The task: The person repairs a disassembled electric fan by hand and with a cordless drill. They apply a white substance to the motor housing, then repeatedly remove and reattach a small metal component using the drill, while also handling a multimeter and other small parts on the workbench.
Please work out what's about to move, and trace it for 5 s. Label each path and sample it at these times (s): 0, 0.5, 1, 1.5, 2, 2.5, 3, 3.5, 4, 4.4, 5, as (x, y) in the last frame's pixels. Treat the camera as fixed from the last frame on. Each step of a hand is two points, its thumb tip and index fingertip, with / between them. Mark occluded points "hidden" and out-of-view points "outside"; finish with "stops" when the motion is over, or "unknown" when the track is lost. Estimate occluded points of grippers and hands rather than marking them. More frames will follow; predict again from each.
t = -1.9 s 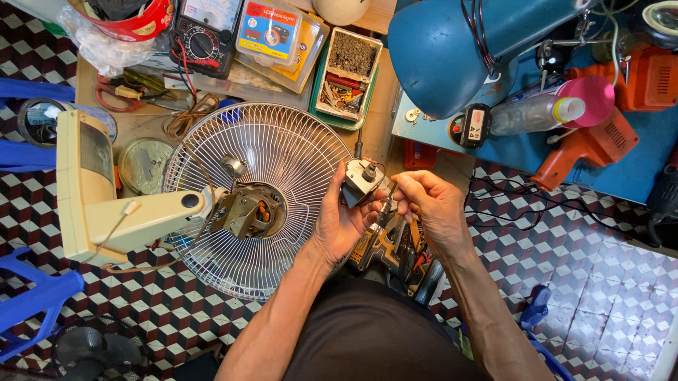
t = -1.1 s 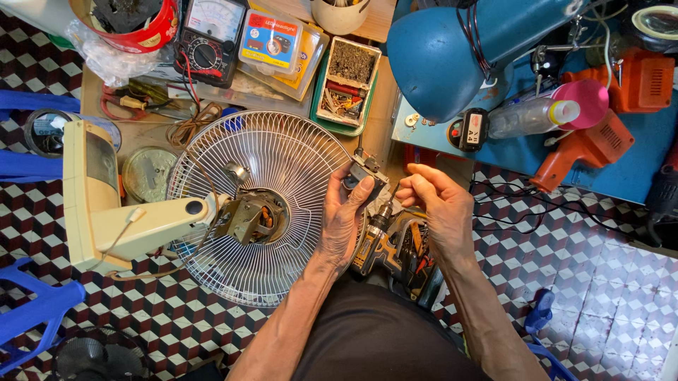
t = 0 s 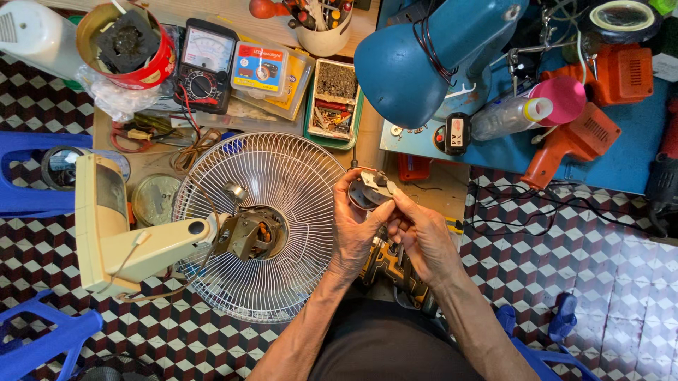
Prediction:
small motor with metal bracket: (372, 189) (385, 181) (382, 185) (383, 188) (383, 189) (387, 190) (400, 190) (390, 188) (372, 191) (375, 202) (380, 202)
left hand: (389, 204)/(361, 170) (367, 214)/(361, 201) (379, 195)/(370, 179) (381, 199)/(372, 188) (382, 199)/(372, 190) (384, 202)/(377, 187) (387, 216)/(377, 181) (390, 221)/(374, 175) (358, 191)/(361, 176) (356, 197)/(366, 183) (378, 204)/(375, 186)
right hand: (403, 196)/(389, 211) (398, 192)/(394, 187) (387, 197)/(391, 189) (387, 201)/(392, 191) (389, 202)/(392, 192) (393, 201)/(391, 199) (416, 205)/(402, 199) (406, 198)/(393, 201) (409, 200)/(395, 202) (420, 187)/(416, 184) (396, 188)/(394, 187)

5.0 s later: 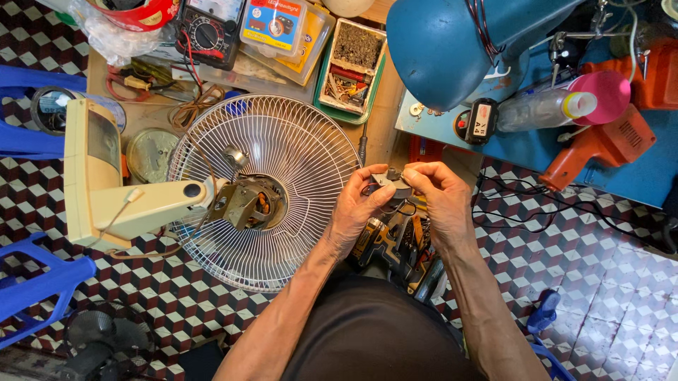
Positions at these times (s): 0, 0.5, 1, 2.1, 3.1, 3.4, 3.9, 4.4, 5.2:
small motor with metal bracket: (391, 185) (393, 184) (395, 184) (395, 183) (401, 190) (400, 195) (360, 183) (355, 185) (360, 160)
yellow and black cordless drill: (376, 242) (376, 242) (376, 242) (376, 242) (376, 242) (376, 242) (376, 242) (376, 242) (550, 302)
left hand: (389, 188)/(386, 168) (392, 189)/(387, 171) (397, 193)/(390, 172) (402, 194)/(390, 171) (412, 204)/(402, 176) (420, 214)/(403, 178) (370, 192)/(361, 166) (359, 197)/(357, 168) (370, 172)/(363, 142)
right hand: (409, 173)/(408, 171) (413, 173)/(409, 169) (416, 173)/(414, 169) (414, 169)/(410, 170) (421, 183)/(417, 182) (419, 186)/(417, 185) (384, 252)/(395, 228) (396, 254)/(391, 217) (502, 306)/(521, 254)

